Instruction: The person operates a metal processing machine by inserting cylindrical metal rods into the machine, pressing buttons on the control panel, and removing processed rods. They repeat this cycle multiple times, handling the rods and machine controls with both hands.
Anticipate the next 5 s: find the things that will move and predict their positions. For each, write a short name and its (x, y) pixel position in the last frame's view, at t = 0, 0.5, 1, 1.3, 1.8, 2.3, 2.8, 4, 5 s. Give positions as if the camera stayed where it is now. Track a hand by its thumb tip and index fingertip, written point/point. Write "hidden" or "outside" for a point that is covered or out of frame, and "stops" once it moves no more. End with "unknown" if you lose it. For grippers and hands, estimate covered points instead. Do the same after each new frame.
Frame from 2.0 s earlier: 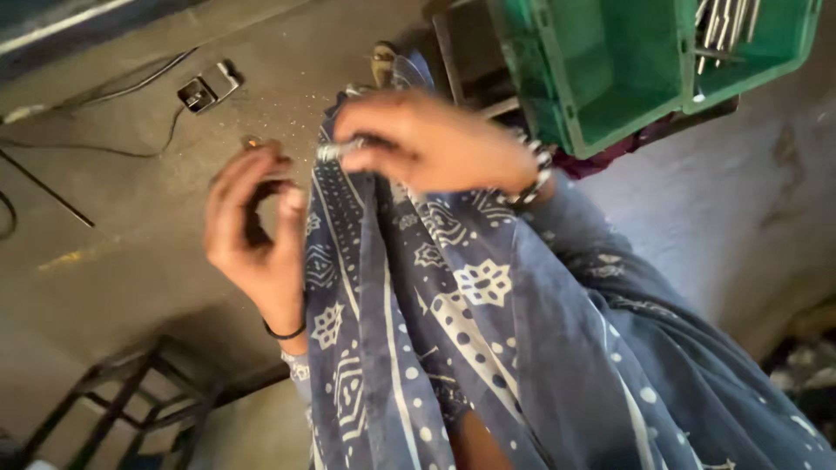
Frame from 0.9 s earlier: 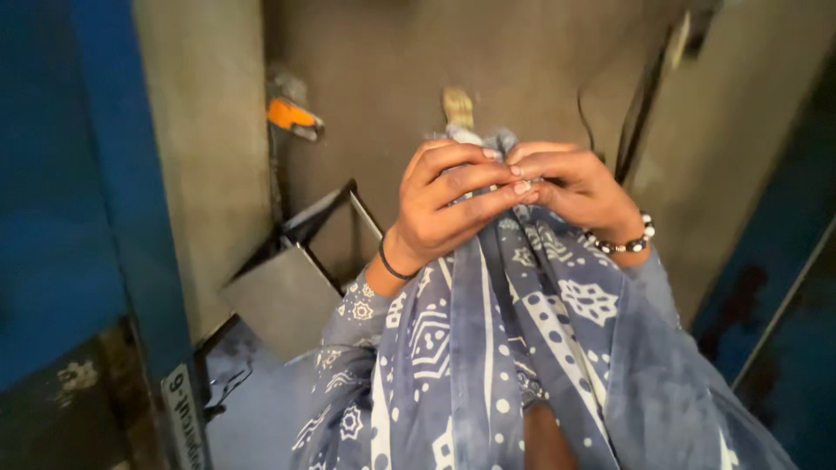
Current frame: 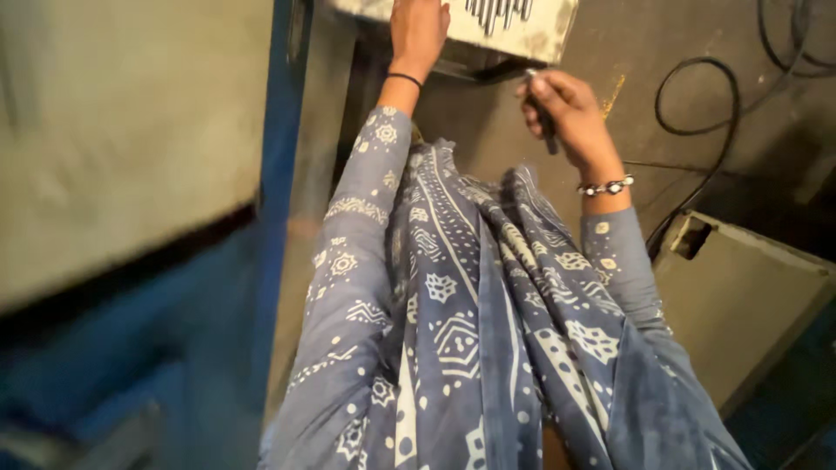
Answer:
cylindrical steel rod: (542, 112) (528, 35) (515, 19) (512, 29) (536, 18) (518, 30) (538, 26) (342, 258) (144, 361)
flat metal snap gauge: hidden outside outside (467, 10) (449, 27) (466, 21) (441, 16) outside outside
right hand: (536, 84)/(524, 96) outside/(503, 14) outside/(488, 0) outside/(488, 11) outside (494, 0)/(492, 19) outside (350, 285)/(341, 271) (127, 411)/(102, 387)

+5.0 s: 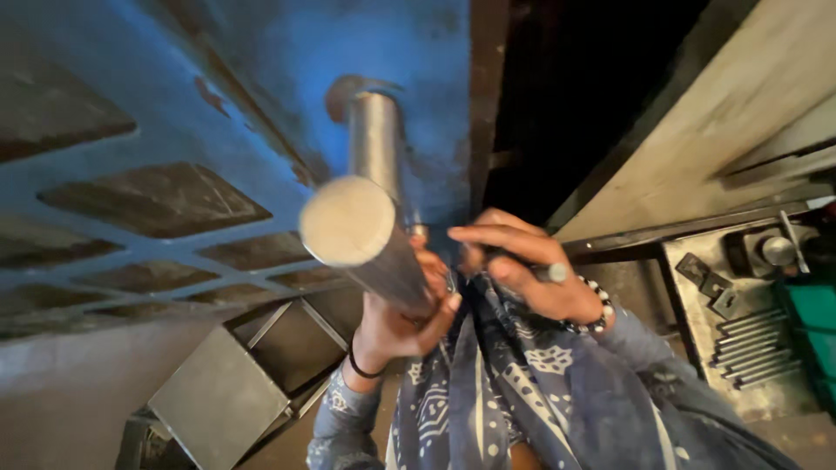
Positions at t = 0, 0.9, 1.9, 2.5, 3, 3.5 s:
cylindrical steel rod: (546, 273) (367, 243) (373, 240) (544, 214) (547, 204) (558, 200)
blue sliding machine door with steel handle: (222, 170) (254, 245) (299, 215) (422, 207) (437, 207) (404, 221)
left hand: (450, 296)/(438, 292) (361, 242)/(295, 215) (395, 240)/(347, 207) (531, 209)/(477, 177) (550, 209)/(495, 172) (534, 191)/(489, 163)
right hand: (491, 270)/(459, 230) (327, 246)/(303, 227) (338, 247)/(299, 184) (527, 208)/(493, 197) (538, 199)/(495, 167) (539, 187)/(512, 179)

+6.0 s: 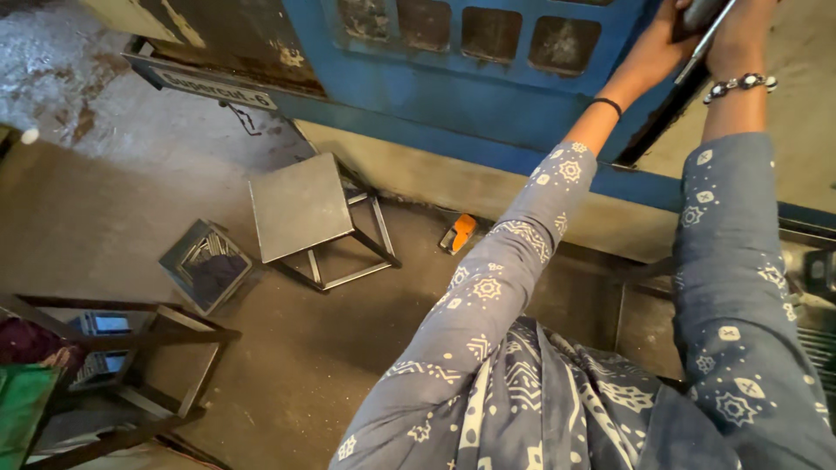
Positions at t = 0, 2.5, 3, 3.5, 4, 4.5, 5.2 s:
cylindrical steel rod: hidden hidden hidden hidden (708, 27) (712, 39) (683, 60)
blue sliding machine door with steel handle: hidden hidden hidden (483, 27) outside (506, 2) (496, 8)

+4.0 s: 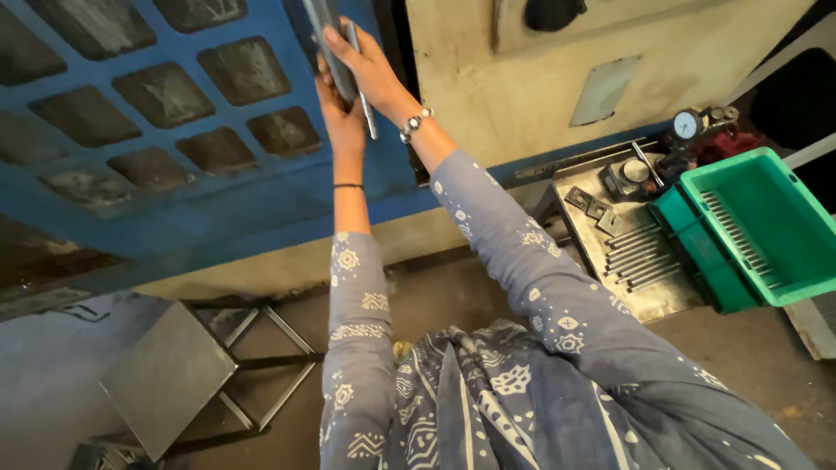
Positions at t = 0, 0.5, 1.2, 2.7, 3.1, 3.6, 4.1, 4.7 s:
cylindrical steel rod: (361, 78) (373, 84) (373, 104) (338, 94) (342, 100) (352, 104) (318, 102) (282, 108)
blue sliding machine door with steel handle: (183, 124) (192, 125) (190, 132) (223, 98) (198, 76) (223, 72) (195, 95) (142, 107)
left hand: (369, 77)/(325, 38) (382, 93)/(351, 60) (380, 91)/(344, 58) (339, 76)/(287, 63) (338, 94)/(294, 77) (342, 98)/(321, 92) (315, 114)/(296, 111) (293, 138)/(272, 133)
right hand: (317, 17)/(307, 27) (344, 28)/(325, 41) (344, 40)/(334, 59) (293, 54)/(283, 25) (303, 71)/(294, 62) (315, 87)/(303, 69) (288, 99)/(278, 80) (251, 112)/(245, 97)

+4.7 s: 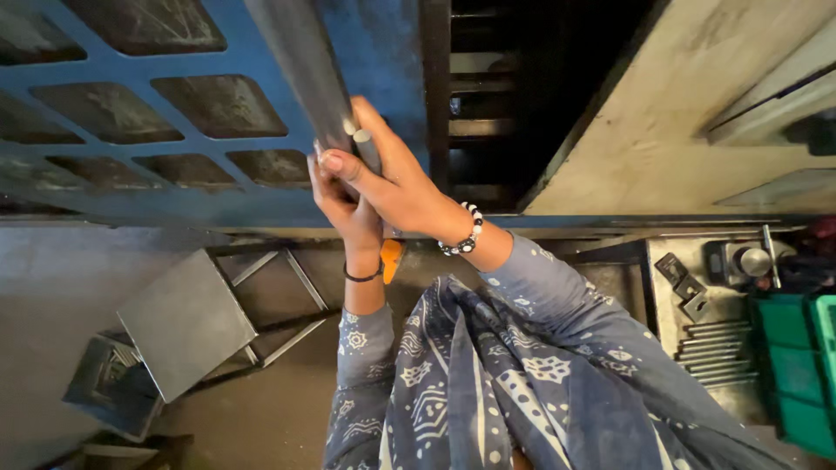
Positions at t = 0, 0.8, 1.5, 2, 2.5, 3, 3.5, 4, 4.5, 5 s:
cylindrical steel rod: (371, 157) (253, 160) (352, 121) (328, 71) (310, 34) (298, 44) (292, 33) (285, 22) (281, 15) (276, 6)
blue sliding machine door with steel handle: (176, 117) (89, 116) (98, 89) (62, 111) (45, 117) (63, 166) (72, 233) hidden hidden hidden
left hand: (368, 166)/(340, 147) (276, 171)/(231, 154) (112, 137)/(64, 144) (96, 165)/(68, 179) (86, 182)/(79, 202) (74, 194)/(62, 221) (81, 230)/(32, 271) (86, 228)/(48, 281) (80, 227)/(45, 271) (90, 266)/(69, 306)
right hand: (329, 162)/(322, 127) (214, 176)/(206, 122) (313, 101)/(312, 112) outside/(290, 0) outside outside/(282, 10) (257, 19)/outside (250, 62)/(307, 23) (255, 58)/(305, 6) (246, 48)/outside

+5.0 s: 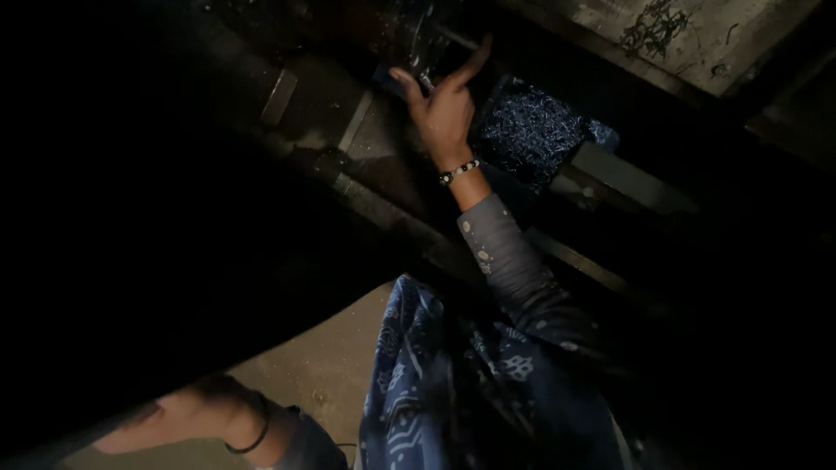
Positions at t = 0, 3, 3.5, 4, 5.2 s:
cylindrical steel rod: (426, 84) outside outside hidden outside
blue sliding machine door with steel handle: hidden (420, 314) (518, 394) (512, 411) (492, 425)
left hand: (136, 373)/(113, 374) (375, 301)/(365, 296) (480, 406)/(460, 386) (493, 415)/(459, 406) (529, 429)/(485, 421)
right hand: (396, 73)/(495, 42) outside outside outside outside

